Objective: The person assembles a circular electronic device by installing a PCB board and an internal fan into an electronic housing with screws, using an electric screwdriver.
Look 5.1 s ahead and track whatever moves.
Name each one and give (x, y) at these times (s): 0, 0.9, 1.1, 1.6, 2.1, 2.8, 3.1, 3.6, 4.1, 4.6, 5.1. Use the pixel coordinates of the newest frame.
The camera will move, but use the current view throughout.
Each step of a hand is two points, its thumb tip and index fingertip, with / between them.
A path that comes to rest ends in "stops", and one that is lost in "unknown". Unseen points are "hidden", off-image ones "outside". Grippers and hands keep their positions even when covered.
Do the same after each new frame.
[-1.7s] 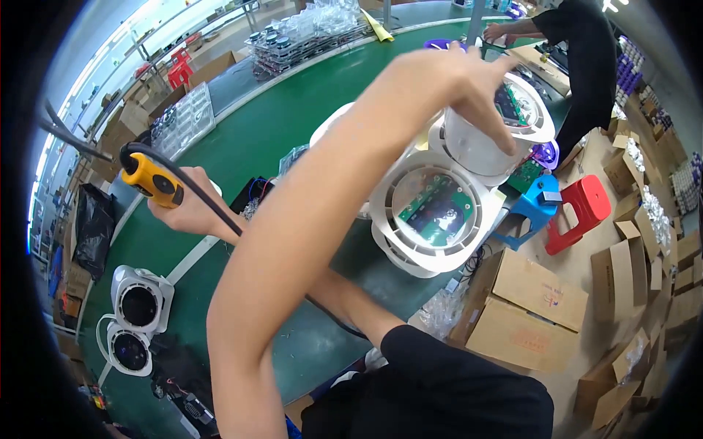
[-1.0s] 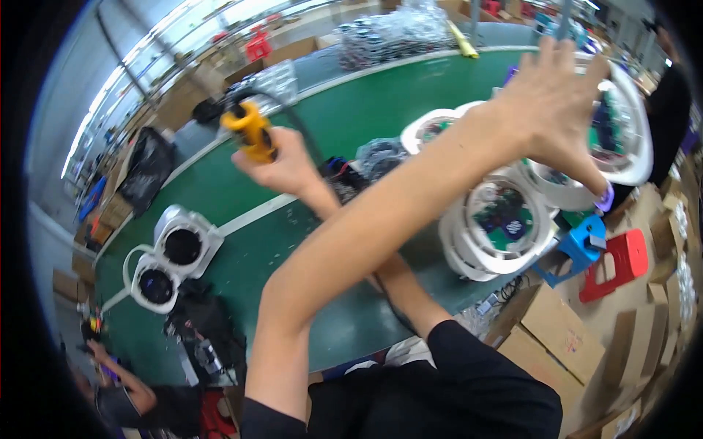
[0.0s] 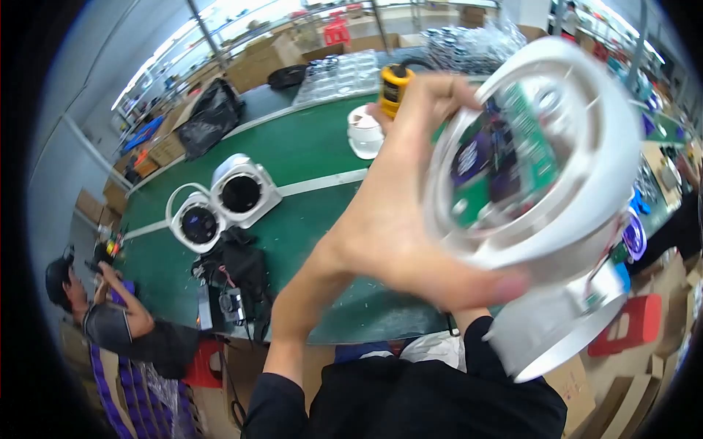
yellow electric screwdriver: (395, 90) (406, 104) (382, 113) (344, 141) (288, 147) (280, 159) (288, 161) (288, 161) (334, 119) (284, 149) (282, 153)
white fan housing with circuit board: (533, 165) (240, 234) (257, 237) (298, 229) (312, 225) (312, 224) (313, 224) (313, 225) (306, 224) (325, 230) (326, 229)
white plastic ring: (555, 327) (281, 291) (304, 273) (334, 302) stops
left hand: (515, 307)/(480, 98) (254, 265)/(218, 232) (277, 266)/(239, 232) (303, 261)/(281, 210) (313, 246)/(308, 187) (311, 253)/(312, 194) (311, 250)/(312, 193) (312, 253)/(316, 199) (300, 243)/(295, 193) (307, 248)/(314, 207) (308, 244)/(313, 208)
right hand: (363, 109)/(371, 110) (371, 107)/(379, 106) (349, 117)/(355, 116) (332, 124)/(327, 136) (269, 139)/(271, 143) (254, 156)/(261, 161) (263, 154)/(271, 157) (260, 152)/(270, 151) (319, 105)/(315, 111) (247, 139)/(259, 143) (245, 144)/(257, 147)

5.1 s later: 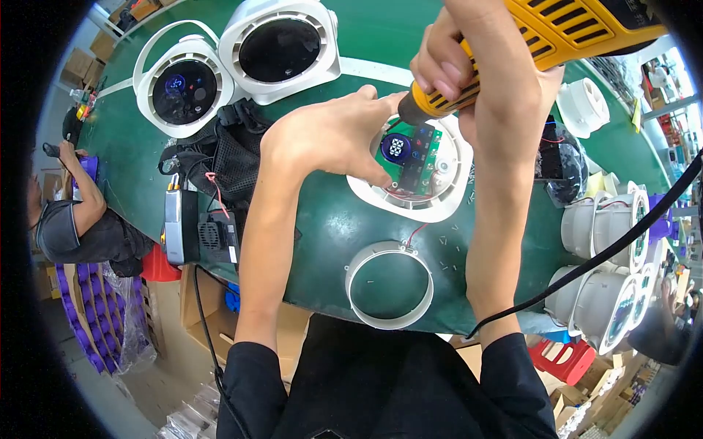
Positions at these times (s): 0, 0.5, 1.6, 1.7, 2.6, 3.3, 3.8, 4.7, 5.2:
yellow electric screwdriver: (527, 46) (518, 44) (600, 73) (601, 72) (655, 122) (657, 167) (673, 184) (673, 172) (673, 174)
white fan housing with circuit board: (411, 162) (409, 163) (411, 158) (410, 159) (488, 174) (468, 195) (510, 211) (485, 38) (447, 34)
white plastic ring: (389, 285) (389, 285) (389, 285) (389, 285) (389, 285) (389, 285) (389, 285) (400, 61) (420, 64)
left hand: (376, 176)/(397, 117) (379, 177)/(397, 114) (371, 137)/(376, 117) (377, 136)/(380, 119) (365, 123)/(363, 113) (370, 108)/(370, 100) (419, 193)/(445, 136) (429, 39)/(429, 11) (376, 12)/(373, 11)
right hand: outside outside outside/(592, 12) (617, 1)/(602, 16) (667, 75)/(657, 78) (642, 129)/(641, 126) (666, 151)/(661, 148) (660, 138)/(659, 139) (653, 137)/(655, 140)

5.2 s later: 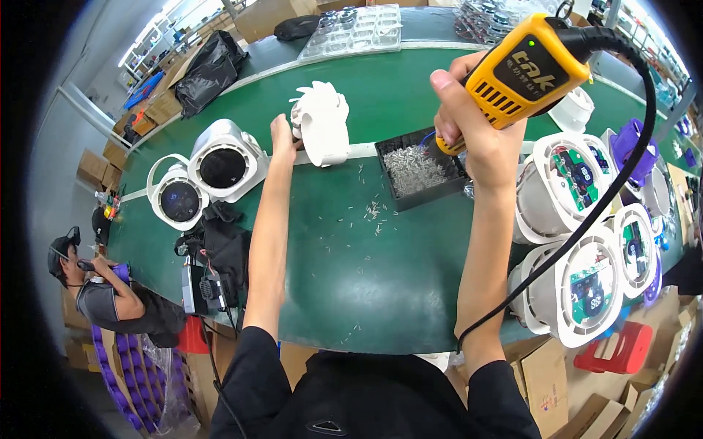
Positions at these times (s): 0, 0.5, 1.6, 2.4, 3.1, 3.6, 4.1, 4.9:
yellow electric screwdriver: (511, 82) (496, 81) (486, 79) (432, 50) (415, 62) (456, 80) (416, 73) (423, 121)
white fan housing with circuit board: (319, 110) (365, 117) stops
white plastic ring: (325, 138) (317, 163) (328, 99) (365, 106) stops
white fan housing with circuit board: (571, 285) (571, 285) (571, 285) (571, 285) (575, 277) (569, 272) (354, 353) (270, 231)
left hand: (283, 111)/(286, 109) (289, 165)/(314, 129) (309, 103)/(306, 94) (327, 115)/(326, 105) (572, 317)/(579, 300) (579, 327)/(587, 304) (341, 396)/(317, 372) (283, 262)/(272, 250)
right hand: (428, 78)/(451, 75) (408, 80)/(433, 75) (391, 89)/(418, 82) (393, 82)/(412, 73) (375, 76)/(389, 71) (398, 81)/(417, 78) (389, 90)/(408, 79) (394, 84)/(386, 93)

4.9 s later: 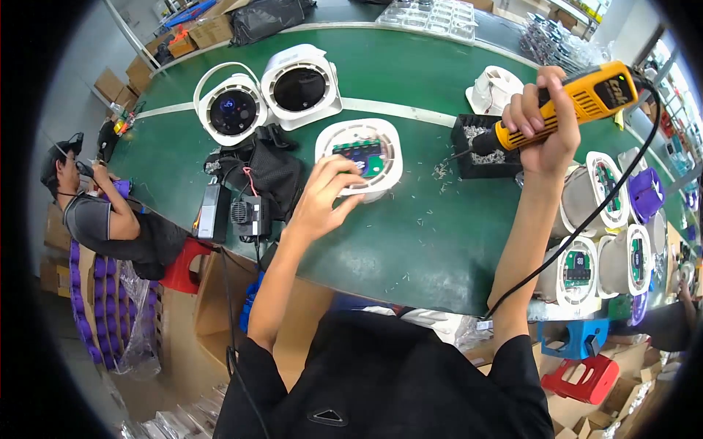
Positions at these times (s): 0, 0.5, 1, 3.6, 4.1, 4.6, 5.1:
yellow electric screwdriver: (560, 108) (486, 56) (475, 47) (429, 53) (473, 55) (459, 57) (388, 66)
white fan housing with circuit board: (358, 159) (362, 150) (362, 150) (378, 169) (375, 169) (372, 170) (387, 173)
left hand: (354, 195)/(351, 178) (348, 82)/(350, 75) (316, 100)/(332, 96) (360, 166)/(368, 119) (364, 151)/(371, 120) (358, 135)/(365, 118) (357, 150)/(340, 151)
right hand: (552, 79)/(540, 81) (459, 25)/(457, 28) (447, 28)/(450, 34) (378, 30)/(394, 40) (451, 13)/(453, 27) (440, 12)/(439, 29) (356, 56)/(354, 70)

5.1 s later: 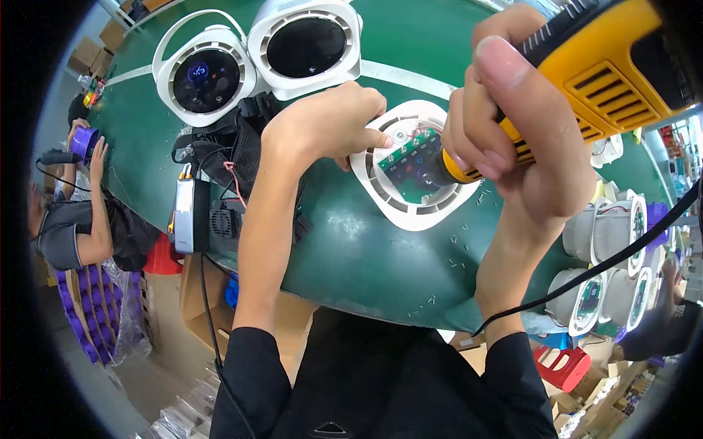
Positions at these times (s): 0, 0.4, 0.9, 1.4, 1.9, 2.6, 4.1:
yellow electric screwdriver: (560, 99) (563, 118) (570, 130) (572, 129) (594, 135) (649, 136) (641, 185)
white fan housing with circuit board: (414, 165) (415, 166) (414, 166) (412, 166) (414, 166) (447, 169) (434, 226)
left hand: (387, 142)/(362, 138) (385, 143)/(380, 120) (390, 141)/(368, 132) (389, 140)/(361, 135) (389, 139)/(362, 134) (425, 218)/(439, 162) (365, 217)/(377, 190)
right hand: (499, 44)/(475, 62) (536, 54)/(513, 72) (567, 74)/(531, 79) (574, 110)/(536, 119) (612, 125)/(572, 121) (624, 106)/(617, 101) (620, 161)/(613, 150)

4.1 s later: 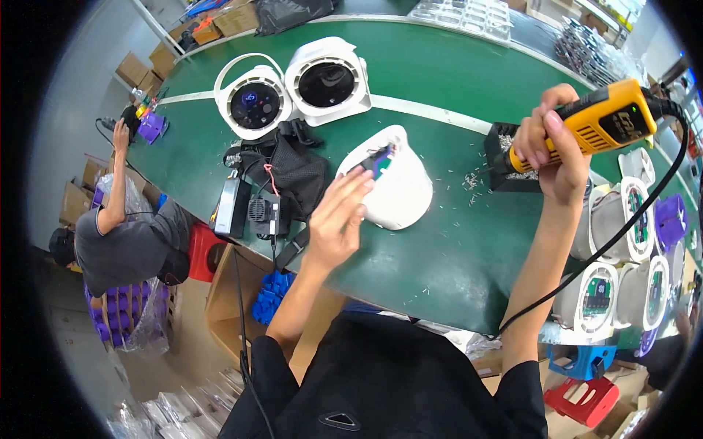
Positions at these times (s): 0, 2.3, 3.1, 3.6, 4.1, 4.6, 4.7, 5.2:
yellow electric screwdriver: (580, 130) (558, 139) (515, 117) (477, 93) (461, 101) (460, 103) (454, 102) (463, 98)
white fan housing with circuit board: (387, 179) (356, 180) (387, 150) stops
left hand: (362, 204)/(371, 182) (367, 196)/(363, 177) (340, 168)/(343, 153) (391, 178)/(412, 115) (391, 176)/(412, 116) (392, 176)/(414, 116) (391, 176)/(414, 116) (397, 174)/(415, 120)
right hand: (544, 112)/(543, 109) (574, 112)/(554, 105) (450, 114)/(456, 113) (414, 93)/(423, 95) (406, 85)/(424, 88) (407, 81)/(423, 86) (401, 84)/(416, 86) (407, 80)/(423, 89)

